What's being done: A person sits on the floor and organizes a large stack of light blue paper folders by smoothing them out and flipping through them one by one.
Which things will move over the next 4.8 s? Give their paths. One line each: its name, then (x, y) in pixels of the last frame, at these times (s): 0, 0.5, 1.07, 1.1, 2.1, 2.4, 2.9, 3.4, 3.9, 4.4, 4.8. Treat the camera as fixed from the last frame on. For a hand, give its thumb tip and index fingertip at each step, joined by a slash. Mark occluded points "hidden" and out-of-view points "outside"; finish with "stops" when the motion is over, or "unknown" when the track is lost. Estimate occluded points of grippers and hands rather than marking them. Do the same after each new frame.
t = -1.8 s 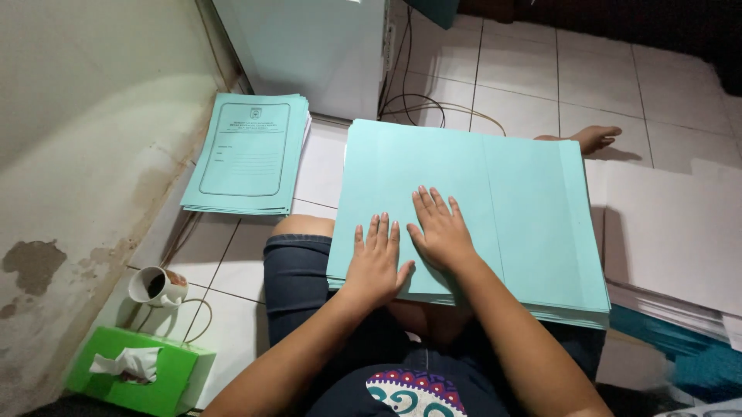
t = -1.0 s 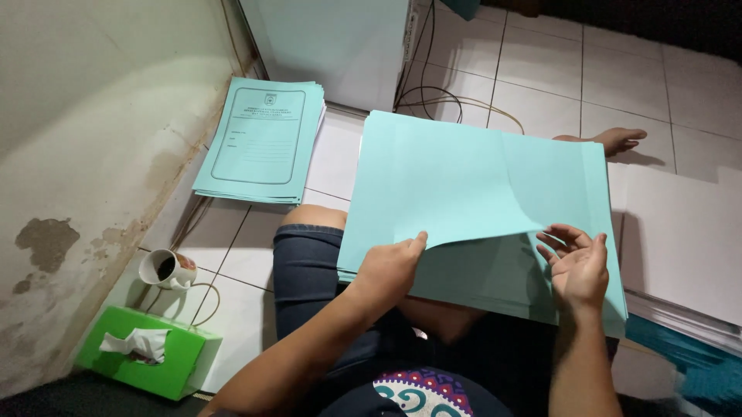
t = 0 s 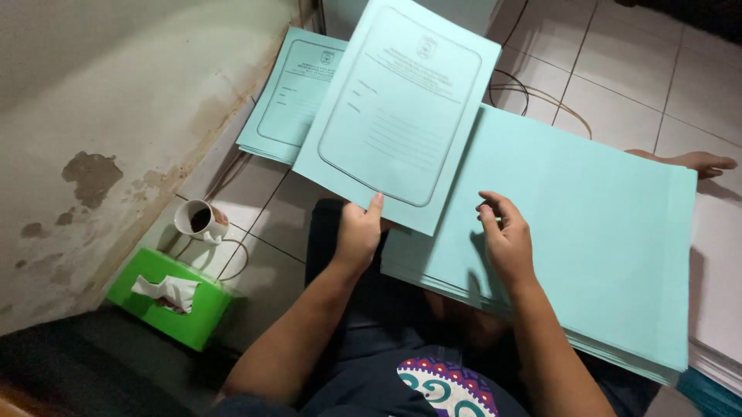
light blue paper folder: (398, 114) (314, 96) (309, 101) stops
light blue paper folder: (551, 237) (551, 237) (551, 237) (551, 237) (560, 220) (563, 218) (552, 213) (509, 200) (489, 198) (490, 198) (479, 193)
left hand: (378, 201)/(376, 219) (307, 150)/(294, 159) (374, 184)/(356, 167) (392, 189)/(378, 169) (447, 216)/(411, 179) (436, 199)/(411, 182) (423, 191)/(399, 175) (362, 194)/(358, 194) (585, 253)/(601, 224) (581, 234)/(586, 202) (580, 230)/(585, 198)
right hand: (486, 209)/(481, 195) (458, 220)/(456, 211) (515, 231)/(513, 216) (529, 233)/(529, 217) (666, 301)/(679, 295) (684, 301)/(688, 293) (671, 297)/(673, 290) (625, 282)/(625, 279) (583, 285)/(579, 267) (575, 241)/(586, 212) (577, 249)/(586, 221)

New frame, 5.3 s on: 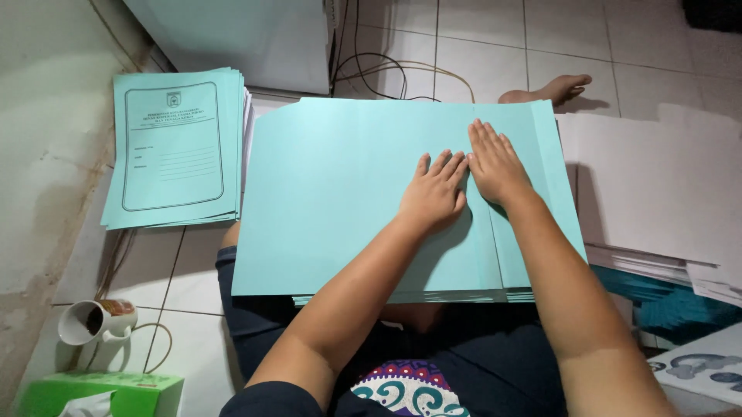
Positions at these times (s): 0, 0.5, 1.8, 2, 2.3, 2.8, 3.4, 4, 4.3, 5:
light blue paper folder: (366, 197) (368, 195) (368, 195) (406, 200) (455, 206) (397, 205) (388, 201) (394, 200) stops
left hand: (462, 193)/(465, 163) (483, 156)/(482, 130) (463, 230)/(469, 202) (446, 226)/(454, 216) (434, 211)/(445, 210) (357, 210)/(336, 186) (431, 235)/(418, 196) (435, 228)/(421, 190) (381, 150)/(357, 124) (397, 272)/(382, 235)
right hand: (469, 155)/(470, 128) (478, 252)/(482, 220) (489, 255)/(502, 227) (553, 234)/(557, 230) (564, 240)/(566, 244) (432, 265)/(441, 232) (434, 255)/(449, 219) (426, 135)/(436, 111) (434, 172)/(444, 144) (414, 146)/(429, 122)

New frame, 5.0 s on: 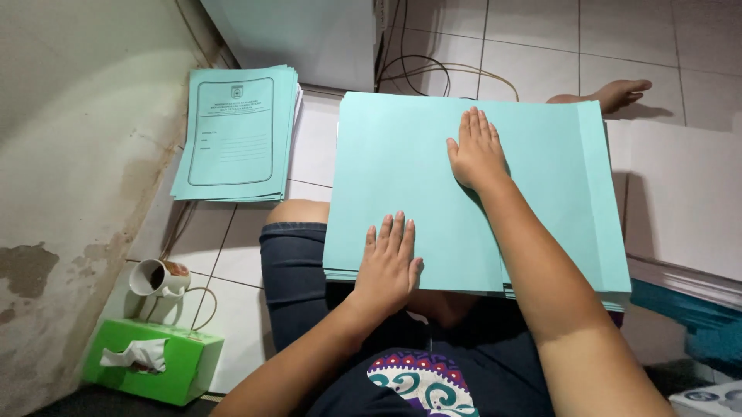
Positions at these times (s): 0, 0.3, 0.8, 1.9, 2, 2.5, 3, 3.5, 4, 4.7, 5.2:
light blue paper folder: (429, 193) (426, 190) (429, 192) (305, 133) (272, 115) (232, 116) (228, 130) (235, 132) stops
light blue paper folder: (556, 195) (556, 195) (556, 195) (556, 195) (556, 195) (556, 195) (556, 195) (556, 195) (556, 195) (510, 169) (468, 180)
left hand: (422, 256)/(411, 220) (419, 163)/(389, 136) (428, 203)/(418, 169) (224, 196)/(237, 211) (191, 200)/(195, 192) (211, 177)/(209, 191) (197, 175)/(190, 193) (461, 214)/(457, 185) (459, 216)/(457, 186) (336, 186)/(325, 180) (304, 194)/(299, 191)
right hand: (449, 140)/(465, 117) (449, 133)/(464, 111) (471, 186)/(485, 161) (484, 211)/(477, 195) (477, 212)/(475, 195) (467, 215)/(475, 187) (468, 215)/(475, 187) (489, 213)/(499, 191) (572, 227)/(613, 211) (603, 227)/(606, 220) (557, 249)/(568, 205)

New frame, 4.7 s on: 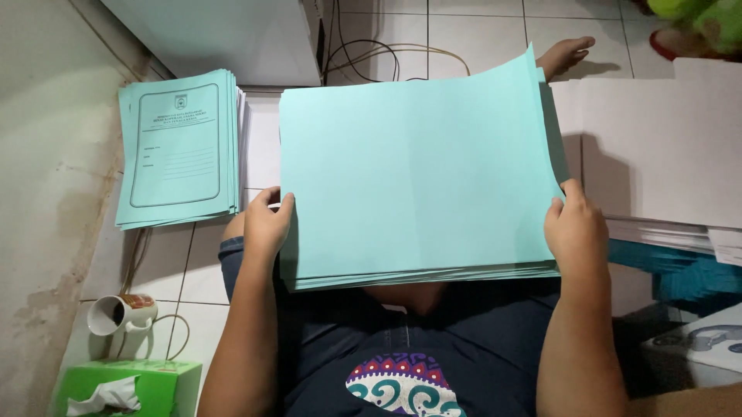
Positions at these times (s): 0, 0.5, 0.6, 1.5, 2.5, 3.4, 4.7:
light blue paper folder: (415, 176) (386, 184) (369, 188) (363, 187) (362, 189) (362, 189) (366, 182)
left hand: (291, 194)/(279, 189) (256, 208)/(251, 206) (239, 214)/(230, 209) (467, 176)/(462, 144) (461, 170)/(455, 136) (454, 162)/(445, 134) (477, 175)/(486, 144)
right hand: (559, 201)/(563, 193) (515, 230)/(523, 183) (496, 233)/(509, 189) (466, 206)/(470, 174) (457, 116)/(458, 88) (459, 133)/(462, 106) (471, 227)/(483, 193)

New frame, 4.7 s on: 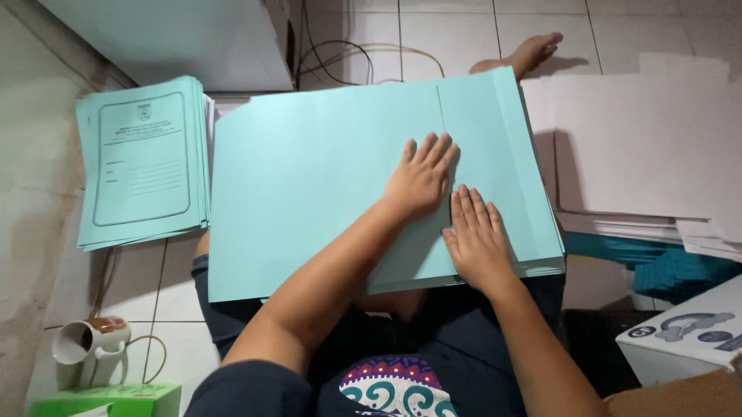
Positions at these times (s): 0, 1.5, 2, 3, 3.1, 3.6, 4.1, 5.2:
light blue paper folder: (336, 189) (423, 178) (369, 180) (375, 178) (375, 180) (369, 184) (369, 185) (378, 181)
left hand: (447, 177)/(455, 145) (371, 216)/(388, 212) (345, 210)/(347, 204) (312, 207)/(299, 185) (316, 210)/(306, 188) (356, 226)/(339, 197) (416, 186)/(417, 156) (402, 158)/(393, 128)
right hand: (443, 230)/(453, 195) (516, 248)/(521, 257) (422, 277)/(416, 228) (432, 254)/(436, 220) (432, 245)/(438, 213) (428, 251)/(436, 216) (427, 220)/(431, 183) (404, 110)/(413, 84)

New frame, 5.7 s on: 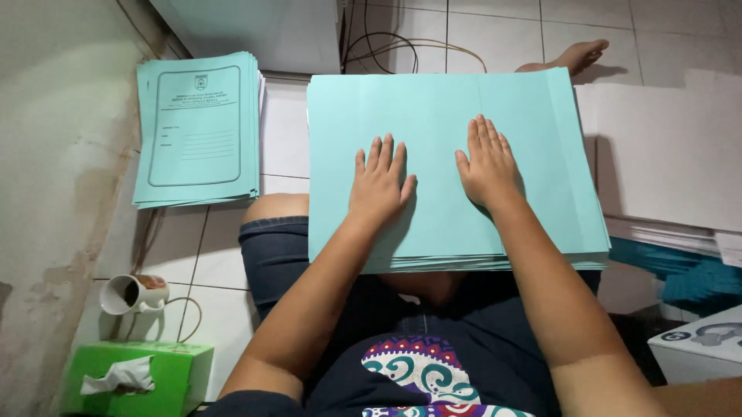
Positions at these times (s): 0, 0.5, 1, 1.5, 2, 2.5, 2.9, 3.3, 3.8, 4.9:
light blue paper folder: (425, 166) (424, 163) (423, 165) (427, 164) (428, 170) (430, 167) (432, 166) (427, 164) (419, 167) (341, 138)
left hand: (414, 177)/(401, 146) (413, 149)/(376, 117) (403, 119)/(368, 94) (398, 210)/(372, 178) (401, 212)/(369, 180) (430, 133)/(390, 102) (423, 86)/(413, 62) (406, 177)/(395, 143) (415, 240)/(410, 205) (329, 220)/(333, 236)
right hand: (456, 152)/(472, 125) (458, 151)/(472, 124) (461, 154)/(475, 126) (374, 163)/(372, 129) (388, 96)/(401, 73) (462, 150)/(479, 125) (468, 148)/(485, 120) (465, 149)/(482, 127) (467, 227)/(493, 203) (380, 194)/(388, 164)

